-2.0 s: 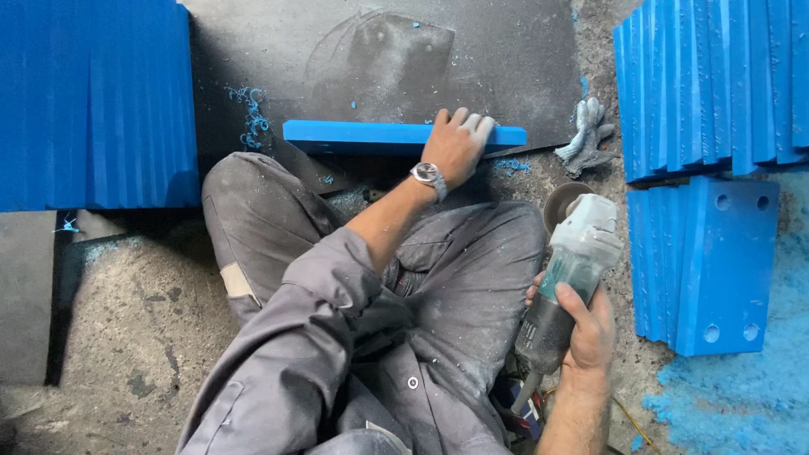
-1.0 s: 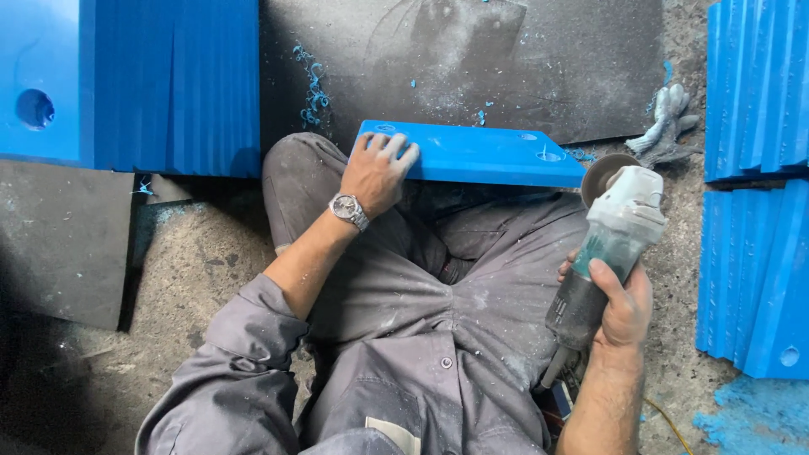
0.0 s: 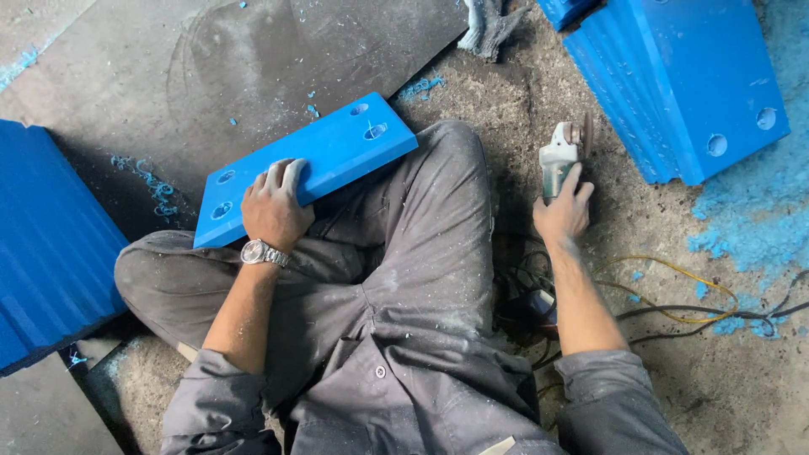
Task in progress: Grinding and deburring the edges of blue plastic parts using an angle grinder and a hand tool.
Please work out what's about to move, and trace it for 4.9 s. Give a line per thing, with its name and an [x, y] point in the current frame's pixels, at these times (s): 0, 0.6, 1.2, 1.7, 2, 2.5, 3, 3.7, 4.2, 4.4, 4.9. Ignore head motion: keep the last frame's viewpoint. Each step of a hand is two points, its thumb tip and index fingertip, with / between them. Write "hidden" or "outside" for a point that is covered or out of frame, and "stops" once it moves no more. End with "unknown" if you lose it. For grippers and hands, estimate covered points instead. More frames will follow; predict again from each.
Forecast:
blue plastic plate with four holes: [305, 169] [307, 172] [305, 166] [279, 136] [282, 144] [289, 152] stops
angle grinder: [560, 171] [541, 153] [547, 152] [504, 188] stops
small hand deburring tool: [232, 258] [232, 258] [232, 258] [232, 258] [252, 222] [287, 159] [293, 133] [300, 139] [296, 129] [295, 126] [274, 89]
left hand: [303, 201]/[302, 162] [302, 205]/[302, 166] [301, 198]/[302, 156] [281, 168]/[279, 130] [300, 187]/[287, 139] [320, 191]/[316, 142] [332, 193]/[317, 143] [327, 199]/[317, 145] [328, 192]/[318, 144] [325, 189]/[317, 143] [326, 188]/[313, 139]
right hand: [538, 199]/[582, 164] [518, 185]/[543, 154] [522, 187]/[563, 174] [352, 222]/[353, 210] [332, 220]/[322, 208] [377, 155]/[387, 134] [370, 132]/[374, 116] [375, 140]/[393, 135] [353, 131]/[368, 118] [363, 121]/[383, 107] [352, 91]/[354, 76]

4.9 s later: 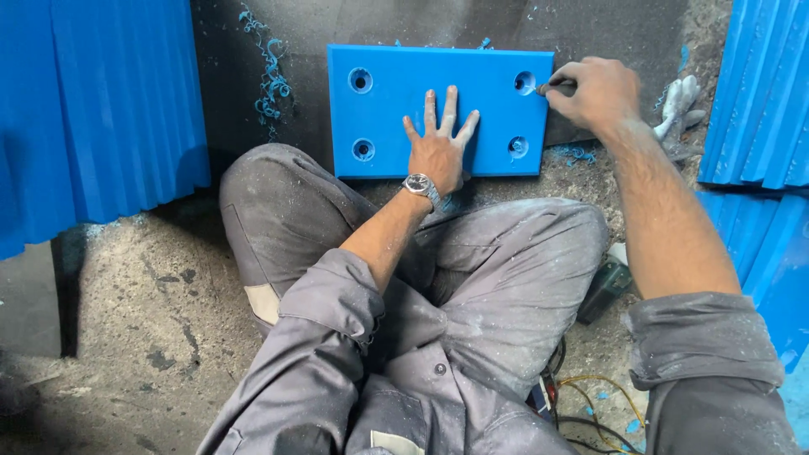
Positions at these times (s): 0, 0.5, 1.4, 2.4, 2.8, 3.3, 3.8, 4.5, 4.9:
small hand deburring tool: [559, 87] [560, 75] [554, 61] [562, 62] [388, 63] [377, 59] [378, 65] [381, 75] [362, 128]
left hand: [452, 166]/[477, 113] [455, 164]/[478, 111] [454, 157]/[477, 108] [461, 163]/[482, 113] [444, 147]/[457, 114] [441, 146]/[455, 116] [448, 142]/[443, 114] [441, 152]/[453, 121] [474, 162]/[475, 163]
right hand: [548, 95]/[558, 80] [552, 87]/[560, 78] [541, 68]/[562, 56] [554, 56]/[563, 54] [387, 73]/[386, 58] [378, 67]/[386, 55] [348, 91]/[351, 76] [362, 88]/[385, 68] [363, 138]/[367, 123]

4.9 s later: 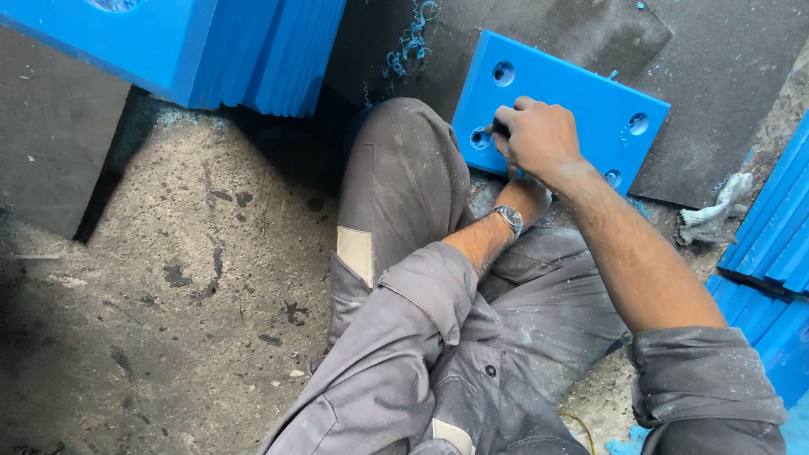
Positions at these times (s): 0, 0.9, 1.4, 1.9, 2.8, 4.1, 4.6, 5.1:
blue plastic plate with four holes: [557, 119] [557, 119] [557, 119] [557, 119] [571, 115] [679, 176] [372, 201] outside
small hand deburring tool: [501, 129] [494, 117] [492, 112] [479, 126] [627, 152] [746, 298] [622, 191] outside
left hand: [540, 195]/[537, 197] [553, 190]/[551, 157] [542, 194]/[548, 175] [557, 164]/[555, 140] [551, 183]/[551, 158] [573, 116]/[515, 116] [220, 329]/[181, 297] [190, 216]/[56, 205]
right hand: [496, 139]/[504, 126] [475, 131]/[480, 128] [484, 121]/[500, 112] [478, 125]/[490, 121] [618, 155]/[631, 152] [733, 274]/[731, 271] [585, 201]/[578, 179] [456, 25]/outside

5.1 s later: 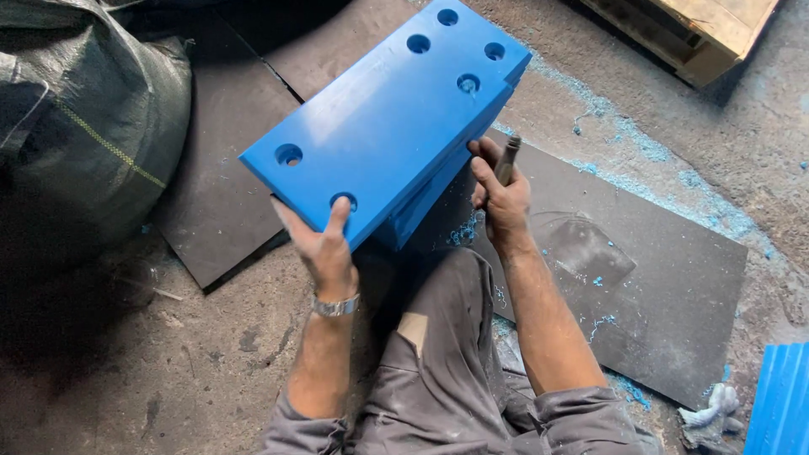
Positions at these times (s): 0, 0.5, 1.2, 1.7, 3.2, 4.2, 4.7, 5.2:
blue plastic plate with four holes: [377, 126] [417, 79] [434, 94] [434, 94] [434, 94] hidden hidden hidden
small hand deburring tool: [504, 164] [468, 166] [507, 261] [624, 391] [727, 317] [614, 384] [531, 346] [546, 367]
left hand: [342, 203]/[275, 192] [389, 146]/[319, 139] [430, 171]/[390, 147] [587, 365]/[577, 377] [721, 294]/[702, 309] outside outside [599, 437]/[597, 407]
right hand: [479, 163]/[483, 144] [442, 171]/[457, 142] [484, 257]/[483, 269] [616, 378]/[612, 372] outside [621, 366]/[605, 371] [536, 336]/[535, 341] [603, 435]/[605, 429]

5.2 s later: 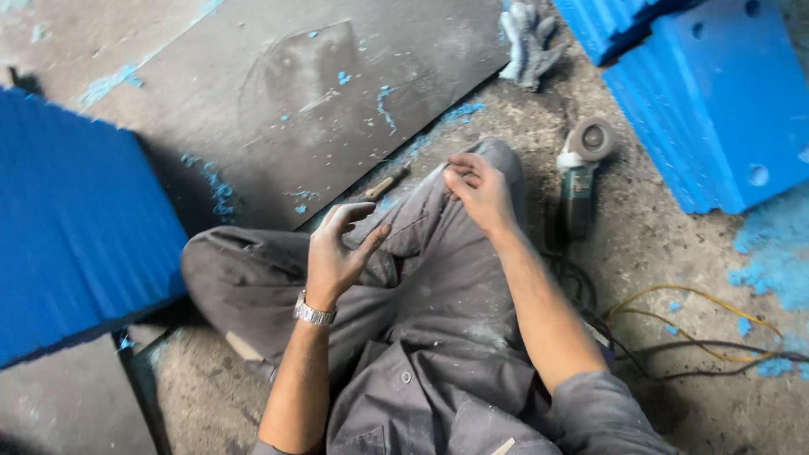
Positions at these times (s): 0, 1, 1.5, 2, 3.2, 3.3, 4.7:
blue plastic plate with four holes: [746, 95] [735, 106] [664, 150] [381, 187] [327, 132] [324, 130] [302, 114]
angle grinder: [582, 174] [582, 174] [582, 174] [582, 174] [587, 174] [586, 175] [478, 94]
left hand: [393, 228]/[376, 206] [516, 261]/[507, 229] [503, 241]/[492, 215] [388, 189]/[399, 160] [338, 151]/[320, 135] [338, 147]/[316, 133] [292, 164]/[268, 147]
right hand: [451, 174]/[456, 160] [673, 186]/[740, 156] [693, 245]/[728, 210] [508, 202]/[488, 164] [561, 205]/[604, 203] [560, 204]/[603, 201] [464, 123]/[478, 105]

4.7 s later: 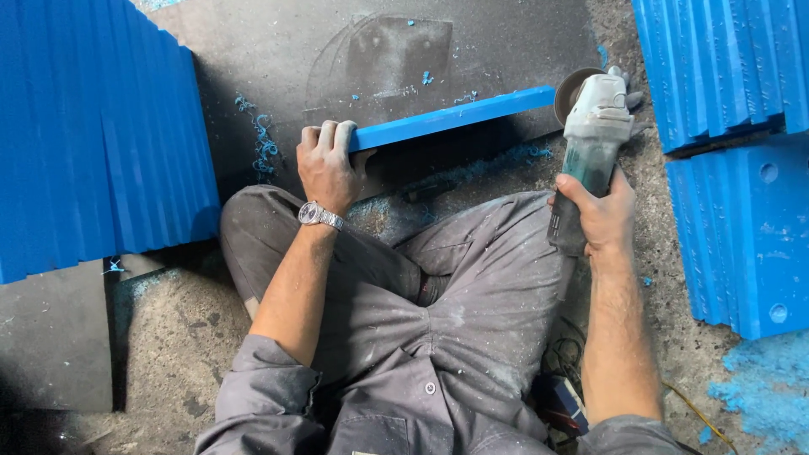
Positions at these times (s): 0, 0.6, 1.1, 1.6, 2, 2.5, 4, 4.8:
blue plastic plate with four holes: [436, 123] [436, 123] [433, 123] [443, 121] [441, 121] [445, 117] [454, 117] [457, 122]
angle grinder: [588, 158] [560, 160] [531, 163] [568, 158] [462, 175] [482, 174] [395, 206] [501, 186]
left hand: [367, 148]/[352, 123] [364, 151]/[354, 125] [366, 149]/[354, 125] [376, 148]/[345, 123] [375, 147]/[333, 124] [375, 148]/[345, 128] [369, 161]/[356, 129] [366, 157]/[352, 132]
right hand: [561, 179]/[576, 165] [531, 184]/[552, 164] [508, 186]/[531, 163] [544, 177]/[560, 163] [449, 200]/[470, 174] [464, 195]/[486, 177] [403, 236]/[414, 204] [496, 196]/[503, 179]

